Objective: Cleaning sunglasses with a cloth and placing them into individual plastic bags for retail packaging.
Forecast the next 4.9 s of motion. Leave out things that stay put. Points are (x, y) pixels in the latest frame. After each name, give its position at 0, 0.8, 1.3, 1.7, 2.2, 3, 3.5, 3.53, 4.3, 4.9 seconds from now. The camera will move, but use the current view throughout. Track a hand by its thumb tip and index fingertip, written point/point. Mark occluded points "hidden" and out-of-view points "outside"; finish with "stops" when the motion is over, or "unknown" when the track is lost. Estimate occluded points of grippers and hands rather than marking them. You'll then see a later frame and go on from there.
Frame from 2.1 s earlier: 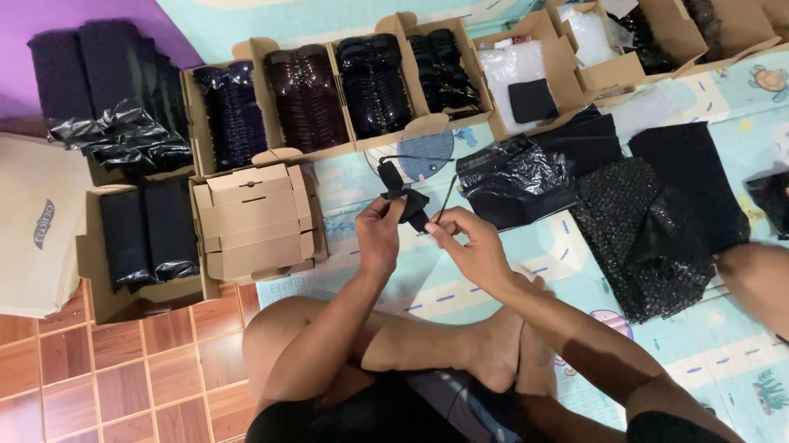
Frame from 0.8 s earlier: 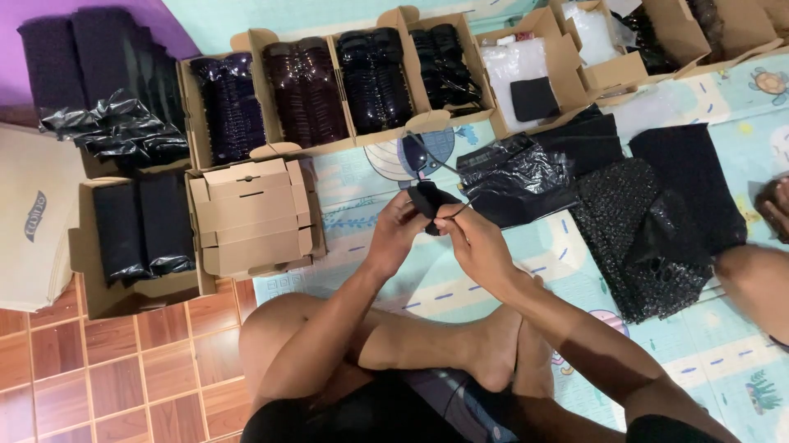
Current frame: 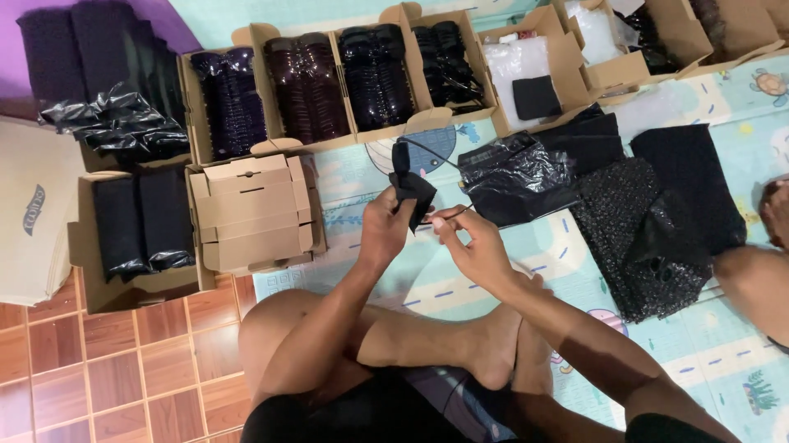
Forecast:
dark thin-framed sunglasses: (404, 177) (416, 168) (405, 153) (436, 165) (432, 160) (427, 176) (424, 173) (423, 173) (435, 151) (439, 144)
small black cleaning cloth: (415, 196) (412, 200) (377, 185) (401, 189) (400, 187) (383, 204) (382, 208) (380, 206) (390, 196) (377, 206)
left hand: (415, 191)/(423, 200) (414, 190)/(428, 198) (376, 181)/(387, 198) (401, 183)/(400, 180) (360, 190)/(381, 182) (379, 176)/(378, 201) (376, 183)/(387, 203) (374, 180)/(386, 204) (379, 175)/(395, 188) (369, 174)/(385, 207)
right hand: (434, 223)/(431, 224) (434, 217)/(432, 213) (468, 192)/(453, 188) (495, 167)/(480, 168) (490, 169)/(479, 175) (471, 183)/(463, 188) (476, 182)/(466, 183) (475, 182)/(465, 183) (483, 174)/(472, 177) (487, 171)/(474, 175)

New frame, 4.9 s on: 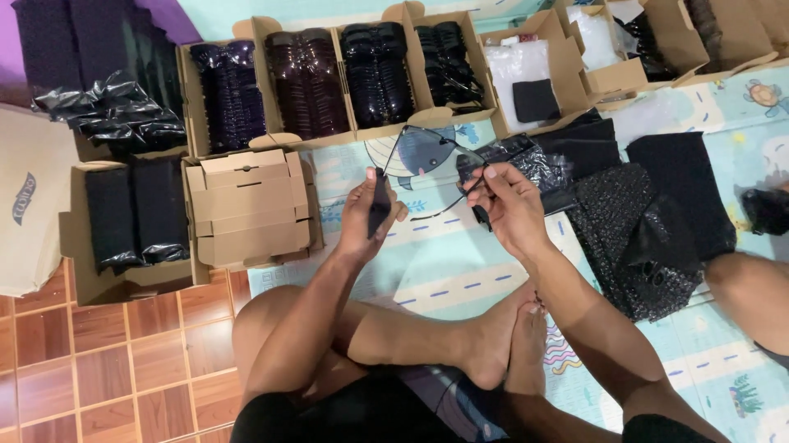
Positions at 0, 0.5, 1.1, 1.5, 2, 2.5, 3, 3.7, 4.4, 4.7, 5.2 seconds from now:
dark thin-framed sunglasses: (441, 143) (464, 125) (417, 180) (409, 189) (404, 198) (399, 203) (399, 206) (413, 191) (400, 205) stops
small black cleaning cloth: (378, 203) (396, 196) (418, 173) (425, 188) (400, 177) (392, 178) (388, 180) (392, 166) (378, 177) (382, 181) (380, 186)
left hand: (370, 171)/(386, 205) (377, 189)/(390, 194) (410, 186)/(413, 167) (401, 185)/(421, 184) (378, 173)/(391, 174) (370, 172)/(386, 171) (375, 173)/(386, 173) (390, 182)/(394, 164) (384, 176)/(392, 170) (375, 171)/(386, 158) (368, 173)/(384, 166)
right hand: (488, 172)/(476, 174) (507, 164)/(494, 165) (447, 217)/(444, 207) (442, 227)/(436, 218) (438, 226)/(435, 226) (433, 232)/(419, 224) (440, 230)/(425, 222) (445, 223)/(437, 218) (439, 233)/(429, 229) stops

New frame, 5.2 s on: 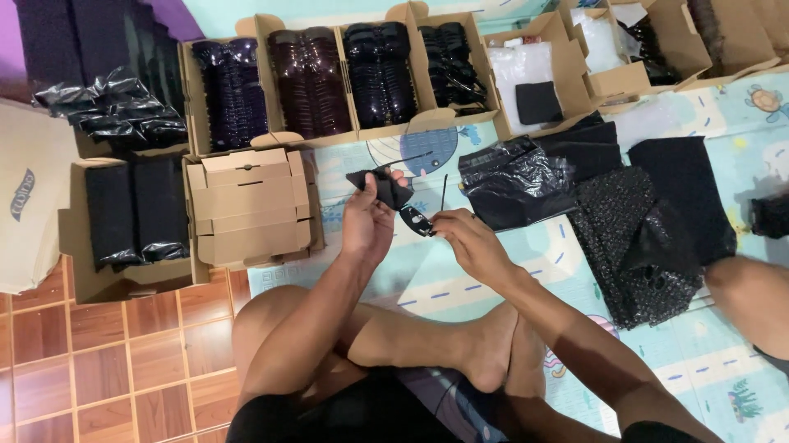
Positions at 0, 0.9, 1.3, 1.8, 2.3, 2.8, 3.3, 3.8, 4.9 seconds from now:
dark thin-framed sunglasses: (402, 204) (402, 202) (416, 193) (441, 189) (444, 188) (431, 179) (421, 179) (429, 179) (470, 171)
small black cleaning cloth: (383, 187) (378, 183) (401, 188) (429, 210) (427, 208) (437, 207) (428, 211) (435, 210) (460, 204)
left hand: (372, 174)/(388, 166) (378, 175)/(394, 176) (410, 186)/(416, 171) (445, 219)/(442, 212) (443, 213)/(444, 211) (437, 211)/(432, 195) (432, 205)/(429, 197) (451, 216)/(433, 205) (429, 203)/(434, 184)
right hand: (440, 231)/(432, 229) (442, 231)/(435, 232) (443, 227)/(435, 228) (449, 222)/(442, 214) (455, 223)/(445, 227) (459, 220)/(452, 221) (444, 230)/(437, 230) (467, 208)/(447, 202) (455, 203)/(456, 197)

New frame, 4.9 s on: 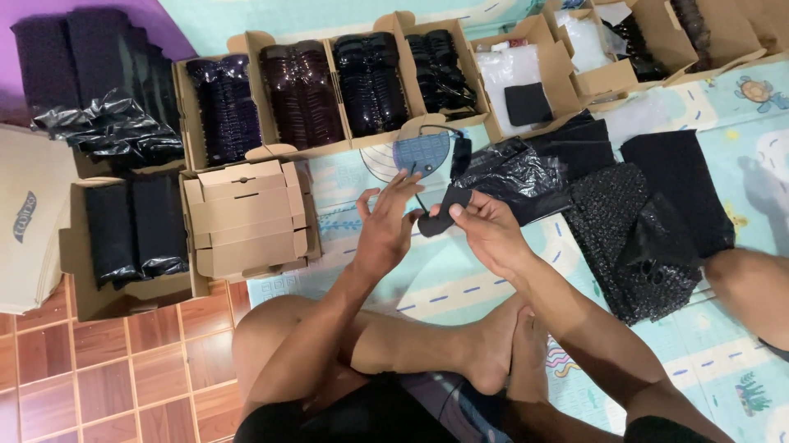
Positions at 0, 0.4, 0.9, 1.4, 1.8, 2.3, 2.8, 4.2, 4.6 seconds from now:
dark thin-framed sunglasses: (455, 176) (456, 175) (458, 179) (459, 180) (452, 174) (450, 191) (448, 199) (391, 177) (397, 168)
small black cleaning cloth: (446, 209) (447, 207) (447, 208) (445, 206) (449, 203) (446, 205) (448, 215) (430, 257) (434, 259)
left hand: (418, 209)/(422, 190) (410, 207)/(423, 213) (413, 208)/(423, 214) (411, 209)/(421, 213) (414, 209)/(422, 214) (418, 225)/(426, 226) (428, 234)/(439, 230) (373, 188)/(393, 200) (370, 188)/(386, 206)
right hand: (442, 208)/(442, 202) (447, 204)/(452, 192) (451, 208)/(447, 191) (454, 201)/(451, 187) (457, 194)/(451, 195) (454, 212)/(454, 211) (447, 201)/(441, 200) (421, 239)/(419, 242) (423, 240)/(424, 248)

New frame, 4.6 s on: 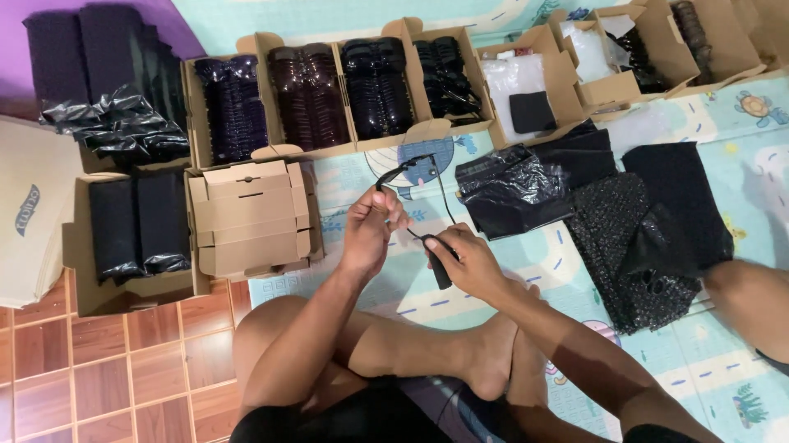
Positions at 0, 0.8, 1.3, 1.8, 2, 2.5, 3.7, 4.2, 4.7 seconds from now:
dark thin-framed sunglasses: (406, 171) (395, 159) (437, 192) (452, 201) (446, 204) (449, 206) (461, 211) (469, 188) (467, 211)
small black cleaning cloth: (439, 262) (448, 226) (433, 209) (454, 194) (436, 221) (438, 221) (479, 183) (464, 208) (454, 215)
left hand: (378, 190)/(394, 209) (368, 190)/(384, 210) (419, 224)/(425, 245) (432, 234)/(442, 251) (430, 234)/(442, 256) (427, 236)/(437, 255) (432, 244)/(448, 262) (448, 249)/(466, 235) (447, 244)/(461, 248)
right hand: (429, 244)/(430, 251) (449, 210)/(448, 211) (445, 245)/(427, 219) (464, 225)/(445, 190) (443, 266)/(423, 235) (448, 260)/(427, 234) (483, 203)/(470, 186) (476, 200)/(480, 203) (452, 212)/(465, 233)

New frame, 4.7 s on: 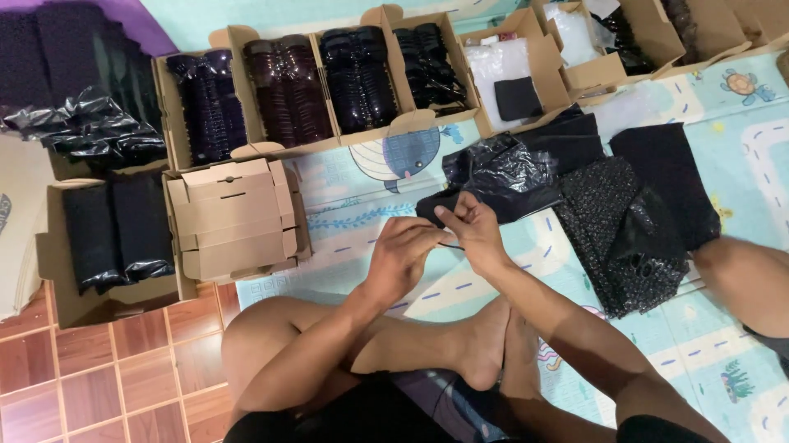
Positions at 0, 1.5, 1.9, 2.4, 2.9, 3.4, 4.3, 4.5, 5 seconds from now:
small black cleaning cloth: (441, 207) (453, 199) (465, 193) (474, 200) (474, 197) (473, 198) (474, 198) (476, 191) (472, 191)
left hand: (434, 238)/(448, 242) (406, 220)/(427, 227) (435, 243)/(450, 260) (431, 238)/(451, 252) (419, 230)/(443, 243) (409, 236)/(445, 243) (414, 236)/(448, 246) (415, 236)/(450, 249) (407, 232)/(443, 239)
right hand: (439, 204)/(454, 225) (468, 183)/(462, 200) (478, 180)/(476, 201) (466, 177)/(475, 186) (464, 186)/(474, 183) (457, 184)/(471, 178) (466, 181)/(473, 183) (468, 173)/(475, 177) (471, 181)/(462, 169)

